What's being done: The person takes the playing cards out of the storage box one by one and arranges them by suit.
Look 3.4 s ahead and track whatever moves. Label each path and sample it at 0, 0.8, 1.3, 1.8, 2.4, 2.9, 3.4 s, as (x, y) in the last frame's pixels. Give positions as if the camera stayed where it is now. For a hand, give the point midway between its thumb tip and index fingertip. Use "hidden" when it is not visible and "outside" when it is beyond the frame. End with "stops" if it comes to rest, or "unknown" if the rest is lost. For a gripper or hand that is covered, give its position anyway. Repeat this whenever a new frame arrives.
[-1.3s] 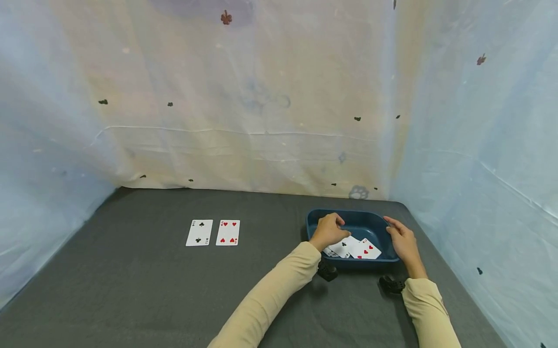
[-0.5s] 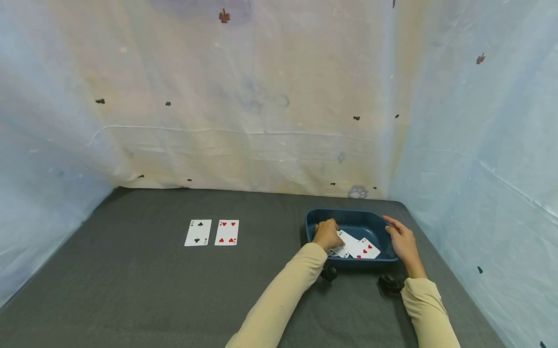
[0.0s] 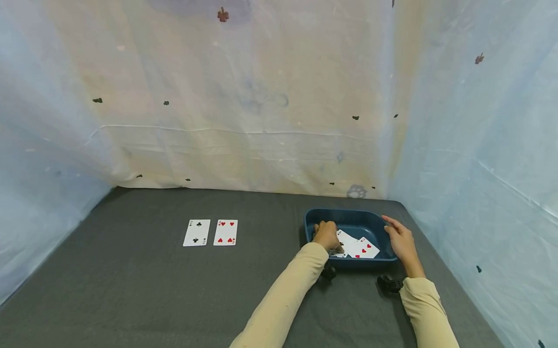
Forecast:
ace of clubs card: (344, 243) (343, 243) (345, 240) (346, 237) (349, 230) (351, 227) (347, 224)
left hand: (337, 248) (336, 245) (335, 237) (335, 233) (338, 227) (340, 225) (335, 223)

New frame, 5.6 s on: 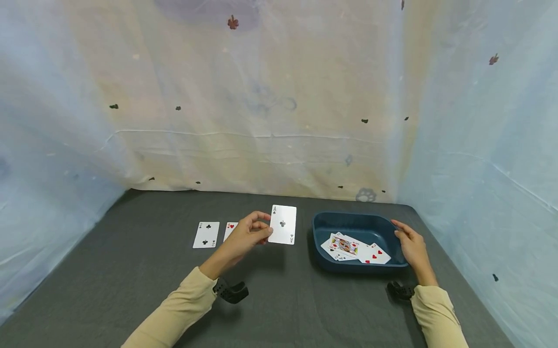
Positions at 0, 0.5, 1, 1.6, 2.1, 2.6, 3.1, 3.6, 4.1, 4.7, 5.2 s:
ace of clubs card: (282, 224) (261, 228) (237, 234) (206, 246) (200, 260) (198, 267) stops
left hand: (269, 226) (247, 232) (221, 239) (189, 250) (183, 265) (180, 272) (180, 273) (190, 263) (209, 250) (242, 239) (265, 232)

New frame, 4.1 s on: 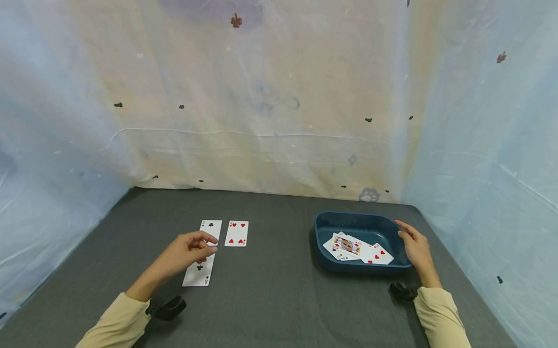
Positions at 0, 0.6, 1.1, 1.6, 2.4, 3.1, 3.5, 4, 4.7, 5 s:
left hand: (211, 248) (244, 238) (267, 232) (293, 230) (328, 227) (344, 223) (349, 226) (352, 231) (351, 242) (348, 246)

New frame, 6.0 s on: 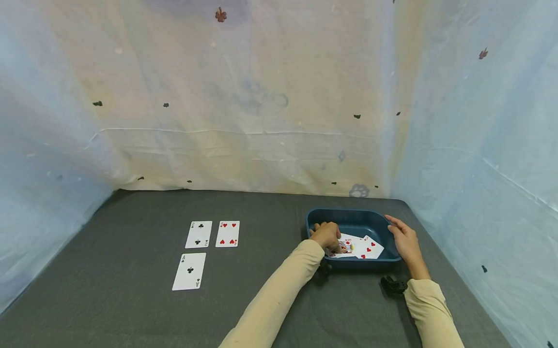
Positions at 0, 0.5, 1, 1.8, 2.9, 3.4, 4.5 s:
diamond face card: (343, 245) (343, 244) (342, 243) (343, 239) (347, 232) (344, 229) (316, 217)
left hand: (338, 248) (339, 247) (339, 247) (339, 235) (341, 226) (336, 222) (307, 212)

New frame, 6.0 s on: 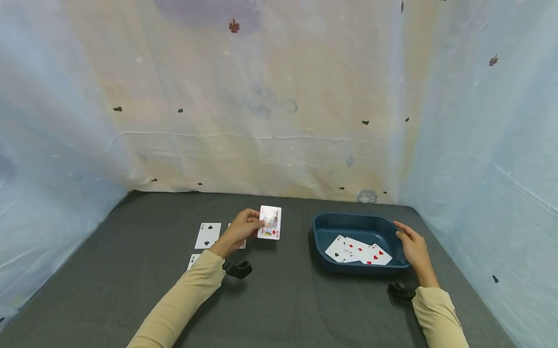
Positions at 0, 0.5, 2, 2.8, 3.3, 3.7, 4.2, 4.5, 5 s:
diamond face card: (269, 222) (265, 229) (263, 237) stops
left hand: (258, 220) (254, 226) (253, 231) (272, 222) (287, 217) (306, 218) (322, 221) (329, 224) (340, 228)

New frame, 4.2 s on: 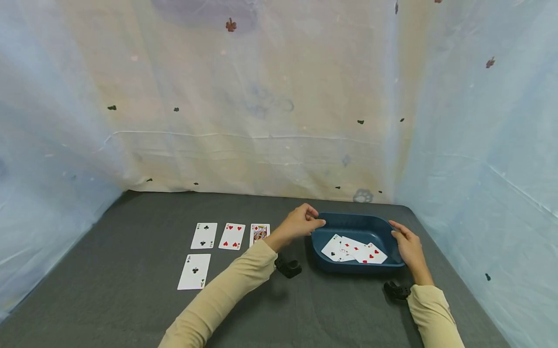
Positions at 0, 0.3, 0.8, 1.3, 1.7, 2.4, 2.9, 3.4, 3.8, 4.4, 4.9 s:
two of spades card: (334, 248) (334, 248) (334, 248) (334, 248) (334, 248) (336, 253) (337, 248) (339, 247) (339, 247) (342, 246) (346, 238)
left hand: (318, 220) (326, 223) (336, 227) (342, 233) (341, 240) (335, 246) (334, 247) (337, 250) (336, 253) (338, 245) (336, 233)

